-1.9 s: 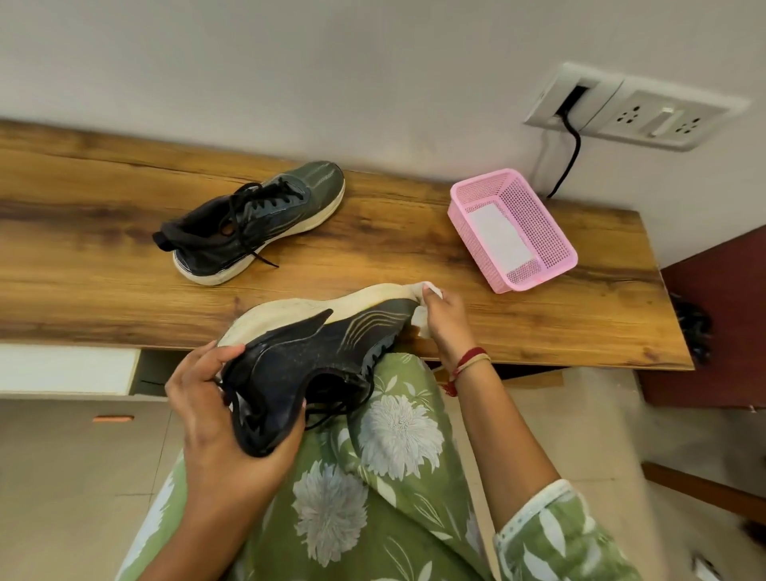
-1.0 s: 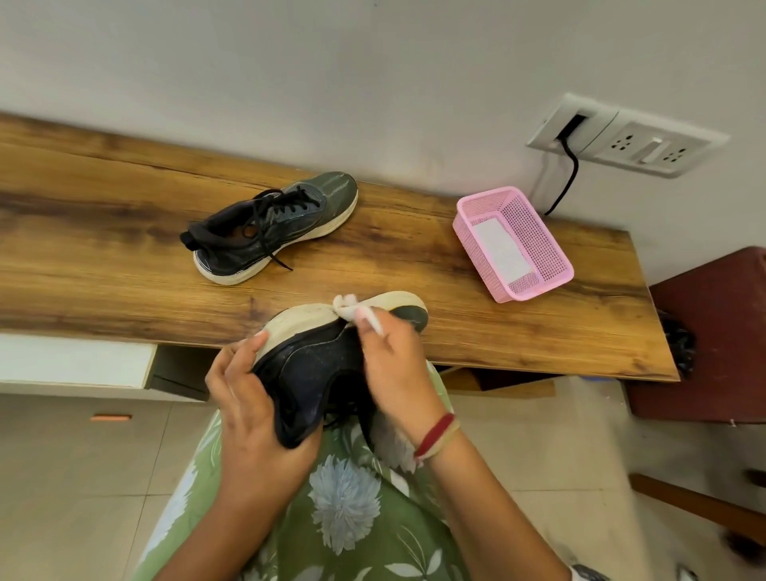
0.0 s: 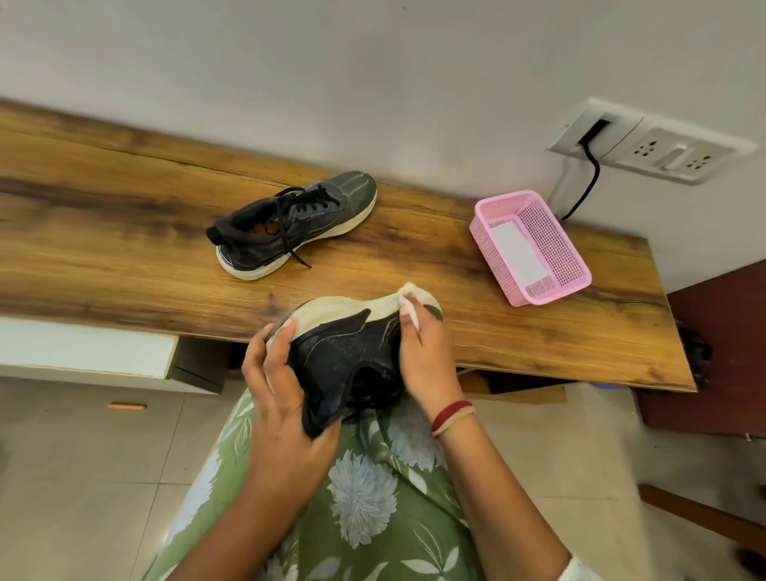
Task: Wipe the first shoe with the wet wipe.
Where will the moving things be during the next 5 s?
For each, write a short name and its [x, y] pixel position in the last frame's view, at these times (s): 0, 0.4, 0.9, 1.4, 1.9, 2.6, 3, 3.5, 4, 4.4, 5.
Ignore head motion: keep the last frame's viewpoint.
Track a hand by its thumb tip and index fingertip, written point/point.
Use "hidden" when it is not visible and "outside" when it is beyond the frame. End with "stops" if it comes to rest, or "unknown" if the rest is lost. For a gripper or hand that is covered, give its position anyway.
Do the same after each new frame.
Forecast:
black and grey sneaker: [353, 347] [340, 351] [320, 349] [342, 351] [309, 343] [336, 346] [343, 343] [342, 347] [334, 346] [336, 345] [359, 343]
white wet wipe: [409, 305] [357, 318] [338, 309] [414, 303] [332, 314] [401, 307] [415, 297] [385, 308] [361, 305] [364, 307] [462, 332]
left hand: [347, 395]/[302, 315] [344, 395]/[297, 318] [344, 399]/[296, 318] [354, 390]/[291, 314] [343, 380]/[250, 312] [348, 380]/[251, 305] [341, 379]/[251, 305] [349, 386]/[271, 307] [341, 383]/[261, 307] [347, 390]/[269, 311] [347, 390]/[284, 309]
right hand: [402, 307]/[400, 288] [349, 322]/[326, 313] [330, 323]/[325, 292] [424, 283]/[401, 280] [320, 340]/[321, 295] [417, 295]/[394, 294] [408, 301]/[403, 297] [382, 310]/[366, 304] [358, 304]/[341, 302] [365, 301]/[347, 300] [486, 312]/[437, 289]

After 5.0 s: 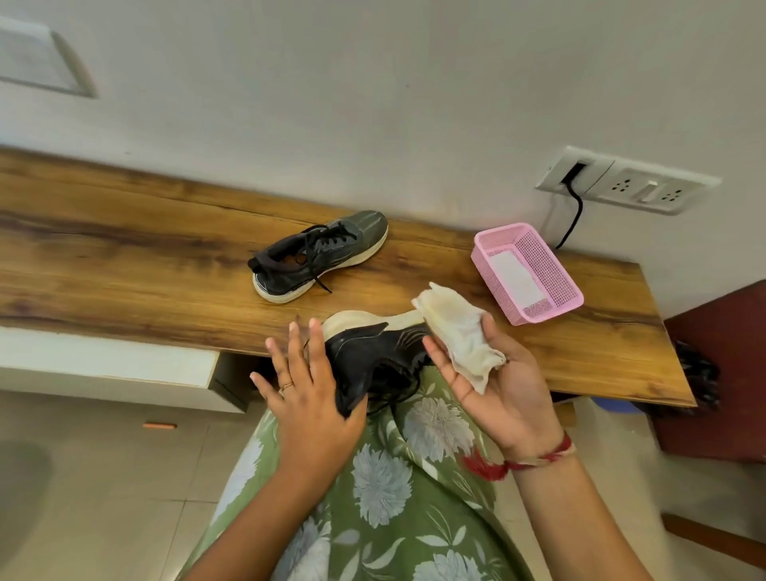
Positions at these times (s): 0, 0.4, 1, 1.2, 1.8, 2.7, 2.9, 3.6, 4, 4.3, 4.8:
black and grey sneaker: [376, 347] [398, 358] [385, 327] [387, 308] [401, 329] [383, 323] [383, 327] [391, 340] [403, 343] [397, 332] [394, 331]
white wet wipe: [458, 333] [479, 378] [493, 407] [493, 410] [447, 334] [378, 406] [408, 339] [457, 383] [450, 342] [444, 294] [463, 267]
left hand: [367, 387]/[316, 320] [366, 421]/[385, 364] [383, 338]/[376, 311] [404, 289]/[386, 278] [385, 328]/[380, 337] [356, 324]/[359, 349] [360, 324]/[363, 350] [370, 343]/[355, 374] [390, 369]/[374, 380] stops
right hand: [474, 314]/[439, 301] [494, 369]/[458, 343] [513, 400]/[476, 384] [512, 403]/[474, 386] [449, 334]/[435, 322] [384, 430]/[375, 371] [405, 363]/[411, 312] [469, 362]/[448, 370] [465, 325]/[446, 325] [457, 283]/[434, 284] [473, 253]/[457, 244]

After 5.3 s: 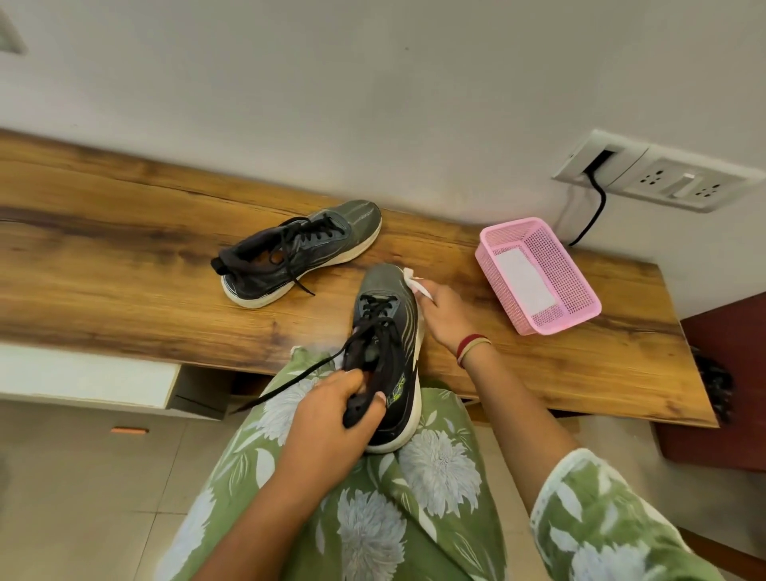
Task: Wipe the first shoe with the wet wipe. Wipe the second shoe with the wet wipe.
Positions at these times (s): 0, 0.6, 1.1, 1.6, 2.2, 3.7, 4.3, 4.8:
black and grey sneaker: [387, 351] [386, 332] [406, 278] [427, 274] [442, 265] [443, 276] stops
black and grey sneaker: [299, 253] [299, 253] [299, 253] [299, 253] [299, 253] [317, 253] [361, 296] [363, 297]
white wet wipe: [416, 285] [438, 402] [467, 346] [479, 317] [434, 291] [411, 297] [394, 299] [403, 305]
left hand: [383, 392]/[358, 412] [386, 376]/[377, 330] [422, 341]/[416, 293] [433, 357]/[435, 302] [454, 313]/[440, 303] [296, 242]/[309, 224] [326, 302]/[349, 270] [331, 296]/[347, 270]
right hand: [415, 288]/[405, 283] [457, 379]/[427, 382] [499, 343]/[482, 331] [505, 317]/[494, 305] [454, 288]/[442, 273] [436, 293]/[422, 284] [413, 290]/[397, 286] [422, 299]/[411, 289]

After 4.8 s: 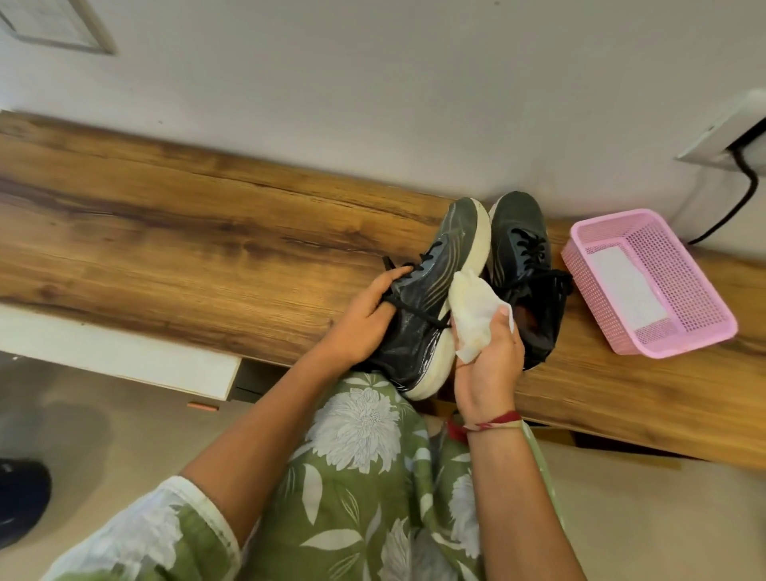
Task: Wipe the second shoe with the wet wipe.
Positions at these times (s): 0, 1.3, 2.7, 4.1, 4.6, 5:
black and grey sneaker: [429, 300] [427, 294] [425, 289] [416, 282] stops
white wet wipe: [475, 313] [439, 344] [434, 336] [408, 344] [393, 355] [403, 322]
left hand: [394, 298]/[413, 269] [371, 262]/[382, 288] [407, 293]/[396, 275] [392, 284]/[389, 292] [384, 276]/[378, 286] [387, 279]/[382, 284]
right hand: [499, 307]/[486, 295] [437, 361]/[436, 316] [445, 364]/[435, 321] [434, 371]/[409, 331] [413, 382]/[386, 336] [414, 340]/[400, 298]

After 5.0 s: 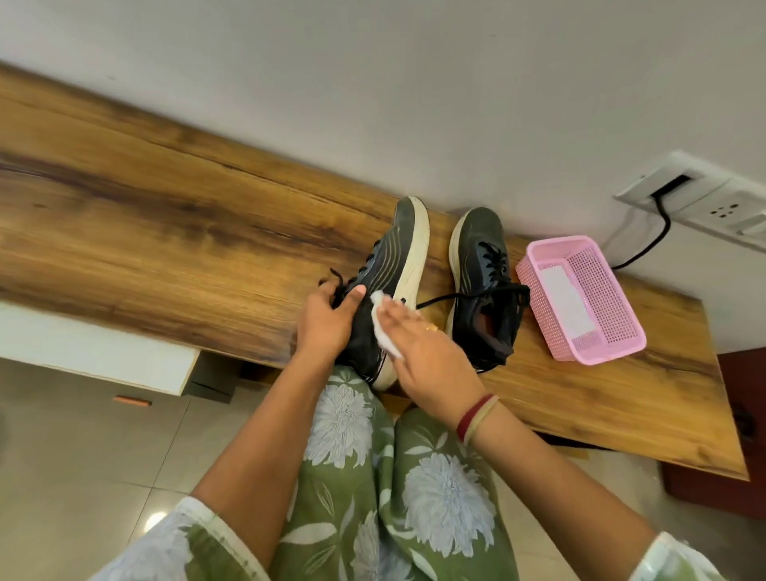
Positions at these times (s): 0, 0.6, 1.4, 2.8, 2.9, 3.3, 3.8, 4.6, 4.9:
black and grey sneaker: [390, 283] [397, 284] [394, 282] [388, 288] [393, 292] [395, 296] [394, 289] [395, 290] [385, 302]
white wet wipe: [382, 325] [380, 328] [364, 337] [361, 369] [371, 378] [428, 317] [407, 320] [394, 331] [455, 300]
left hand: [367, 281]/[358, 285] [346, 288]/[339, 288] [344, 306]/[352, 328] [347, 320]/[362, 322] [351, 322]/[357, 312] [375, 323]/[356, 310] [375, 305]/[382, 333] [364, 298]/[375, 332] [355, 282]/[374, 303]
right hand: [392, 343]/[379, 301] [391, 349]/[375, 314] [378, 358]/[357, 310] [377, 383]/[350, 341] [377, 384]/[348, 358] [430, 309]/[422, 286] [411, 349]/[402, 313] [396, 348]/[393, 305] [447, 309]/[441, 279]

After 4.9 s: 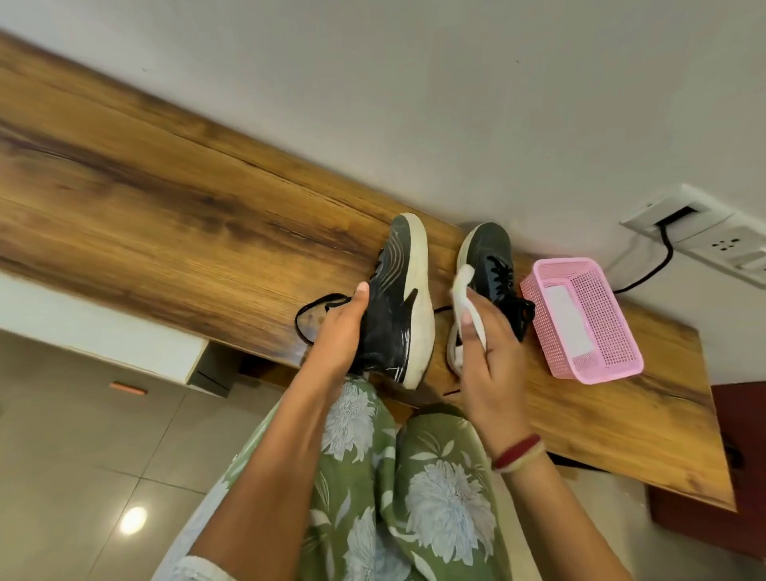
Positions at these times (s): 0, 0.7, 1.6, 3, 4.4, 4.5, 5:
black and grey sneaker: [395, 304] [403, 307] [405, 289] [406, 285] [405, 300] [407, 303] [415, 310]
white wet wipe: [466, 307] [430, 335] [424, 320] [403, 336] [392, 337] [388, 350] [410, 365]
left hand: [368, 282]/[383, 305] [389, 293]/[391, 334] [403, 310]/[415, 298] [387, 303]/[400, 301] [393, 358]/[405, 326] [385, 366]/[403, 334] [400, 373]/[419, 336]
right hand: [459, 314]/[453, 285] [431, 342]/[420, 303] [427, 342]/[430, 300] [409, 352]/[399, 307] [399, 362]/[388, 315] [391, 375]/[380, 329] [407, 358]/[389, 334]

